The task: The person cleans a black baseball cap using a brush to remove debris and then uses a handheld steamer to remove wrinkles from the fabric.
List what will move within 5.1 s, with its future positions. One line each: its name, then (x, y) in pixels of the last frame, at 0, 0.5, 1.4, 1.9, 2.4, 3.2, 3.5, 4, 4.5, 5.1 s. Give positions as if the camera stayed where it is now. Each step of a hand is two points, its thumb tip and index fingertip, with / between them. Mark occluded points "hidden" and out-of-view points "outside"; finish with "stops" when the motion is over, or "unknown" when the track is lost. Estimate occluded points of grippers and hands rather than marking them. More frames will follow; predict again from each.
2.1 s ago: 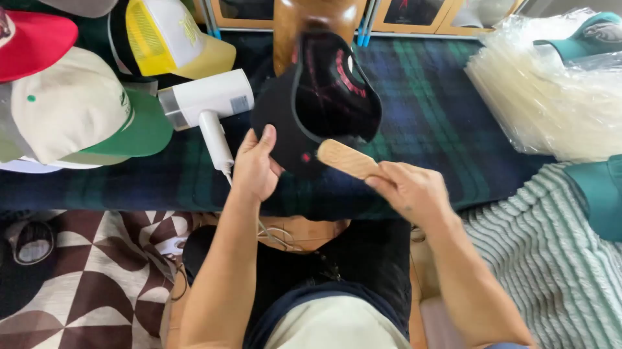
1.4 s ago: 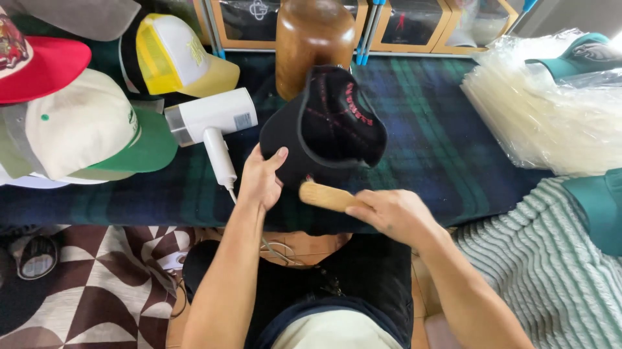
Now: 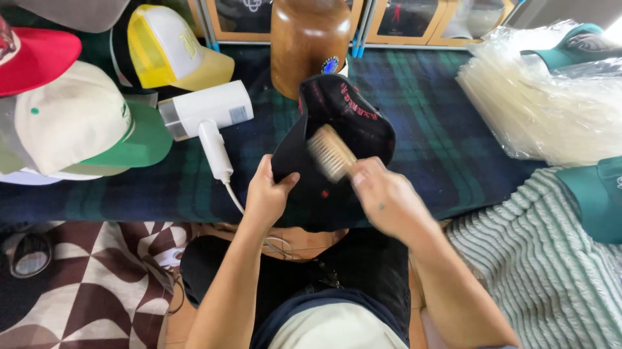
black baseball cap: (332, 141) (325, 131) (326, 121) (319, 129) (313, 123) (312, 120) (312, 124) (315, 129) (326, 109) (325, 96)
wooden brush: (337, 158) (332, 153) (326, 155) (363, 142) (318, 147) (327, 153) (320, 162) (358, 135) (352, 152) (329, 137)
left hand: (297, 174)/(288, 166) (292, 150)/(289, 131) (287, 149)/(283, 135) (276, 144)/(262, 120) (270, 143)/(250, 118) (270, 144)/(250, 123) (269, 145)/(250, 125) (273, 147)/(253, 124) (299, 80)/(293, 42) (286, 116)/(289, 102)
right hand: (358, 174)/(357, 176) (345, 167)/(340, 153) (344, 179)/(338, 164) (375, 166)/(375, 156) (331, 171)/(329, 161) (341, 171)/(338, 156) (339, 185)/(333, 169) (367, 153)/(367, 140) (368, 173)/(363, 154) (348, 163)/(344, 144)

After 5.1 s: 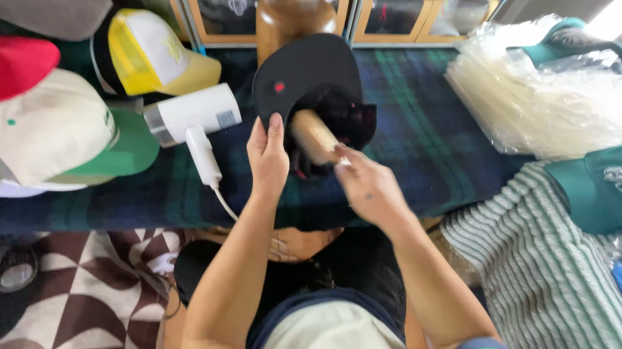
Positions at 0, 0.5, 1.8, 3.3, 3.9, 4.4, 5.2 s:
black baseball cap: (314, 100) (313, 106) (336, 85) (356, 101) (356, 106) (366, 114) (346, 111)
wooden brush: (320, 141) (307, 161) (352, 143) (336, 153) (334, 156) (365, 136) (357, 133)
left hand: (275, 121)/(278, 106) (269, 125)/(272, 111) (301, 62)/(296, 87) (330, 87)/(335, 87) (324, 102)/(323, 90) (368, 97)/(361, 98) (339, 89)/(333, 105)
right hand: (340, 166)/(335, 147) (326, 180)/(319, 167) (375, 172)/(371, 150) (347, 175)/(344, 160) (346, 178)/(341, 158) (383, 154)/(372, 136) (368, 157)/(368, 138)

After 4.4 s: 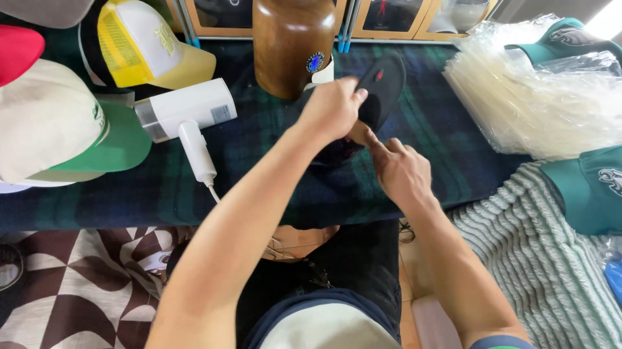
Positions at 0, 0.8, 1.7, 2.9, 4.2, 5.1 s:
black baseball cap: (362, 111) (342, 108) (339, 108) (332, 115) (334, 118) (359, 114)
wooden brush: (361, 134) (353, 131) (329, 136) (348, 140) (327, 166) (313, 178)
left hand: (364, 93)/(357, 95) (335, 85)/(328, 101) (329, 85)/(324, 101) (314, 90)/(313, 101) (314, 94)/(317, 102) (342, 90)/(337, 97)
right hand: (379, 152)/(368, 133) (363, 154)/(363, 135) (348, 156)/(339, 146) (366, 168)/(359, 147) (351, 184)/(347, 174) (322, 192)/(317, 181)

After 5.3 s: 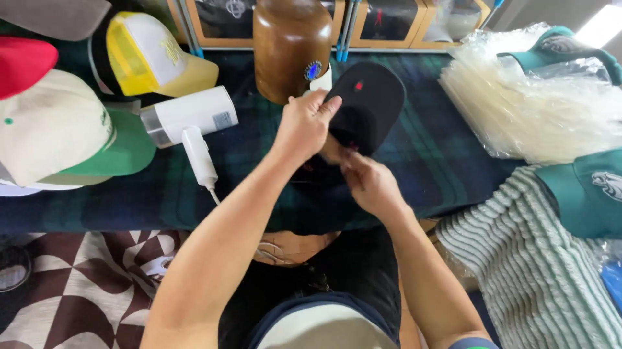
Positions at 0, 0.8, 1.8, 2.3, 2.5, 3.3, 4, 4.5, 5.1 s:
black baseball cap: (358, 118) (296, 82) (297, 136) (297, 139) (300, 135) (300, 142) (310, 143) (314, 142) (304, 130)
wooden brush: (334, 152) (427, 116) (321, 146) (320, 153) (314, 148) (311, 165) (339, 148) (338, 141) (359, 123)
left hand: (339, 95)/(337, 104) (256, 116)/(250, 120) (259, 162)/(255, 152) (256, 161)/(252, 147) (257, 155)/(251, 141) (256, 145)/(255, 116) (269, 137)/(270, 103) (274, 136)/(277, 102) (251, 152)/(242, 142)
right hand: (343, 173)/(342, 162) (382, 153)/(395, 155) (342, 175)/(336, 160) (337, 176)/(330, 162) (328, 172)/(324, 154) (330, 182)/(322, 164) (353, 171)/(347, 153) (354, 172)/(346, 151) (372, 153)/(372, 129)

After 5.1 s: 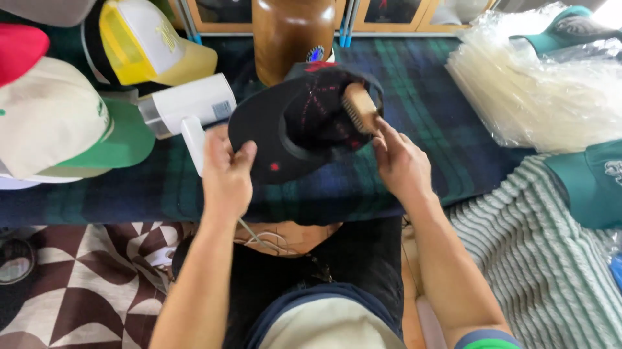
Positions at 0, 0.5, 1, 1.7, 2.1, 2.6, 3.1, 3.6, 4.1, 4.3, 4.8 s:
black baseball cap: (306, 121) (318, 141) (310, 144) (330, 149) (312, 149) (328, 149) (323, 146) (322, 146) (332, 160) (329, 128) (299, 129)
wooden brush: (363, 112) (351, 101) (345, 103) (321, 154) (304, 172) (341, 147) (311, 175) (325, 156) (359, 136) (328, 139) (298, 147)
left hand: (252, 144)/(243, 134) (292, 193)/(281, 181) (289, 184)/(286, 166) (291, 194)/(281, 177) (290, 195)/(283, 190) (292, 192)/(278, 183) (294, 192)/(280, 180) (295, 187)/(282, 167) (295, 165)/(298, 142) (301, 120)/(311, 100) (266, 162)/(260, 149)
right hand: (376, 143)/(377, 119) (365, 140)/(368, 107) (362, 140)/(360, 111) (338, 170)/(337, 163) (324, 189)/(322, 182) (354, 169)/(360, 169) (329, 193)/(327, 188) (344, 168)/(344, 165) (376, 160)/(373, 142) (346, 167)/(340, 145) (317, 172)/(309, 158)

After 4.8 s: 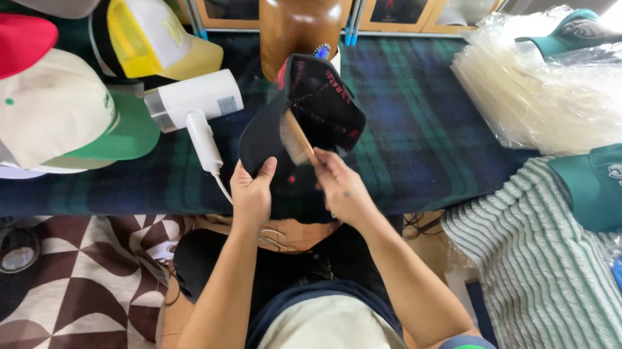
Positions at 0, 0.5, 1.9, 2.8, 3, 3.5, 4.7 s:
black baseball cap: (303, 124) (317, 137) (313, 124) (308, 103) (325, 104) (344, 114) (299, 94)
wooden brush: (301, 142) (350, 131) (347, 149) (340, 149) (303, 177) (347, 129) (366, 131)
left hand: (270, 157)/(264, 143) (281, 152)/(277, 144) (297, 162)/(270, 138) (263, 106)/(273, 98) (287, 111)/(295, 106) (334, 80)/(331, 86) (252, 107)/(244, 102)
right hand: (320, 167)/(313, 153) (364, 158)/(361, 137) (363, 171)/(361, 154) (356, 172)/(349, 153) (314, 194)/(306, 175) (362, 156)/(354, 134) (393, 164)/(390, 142)

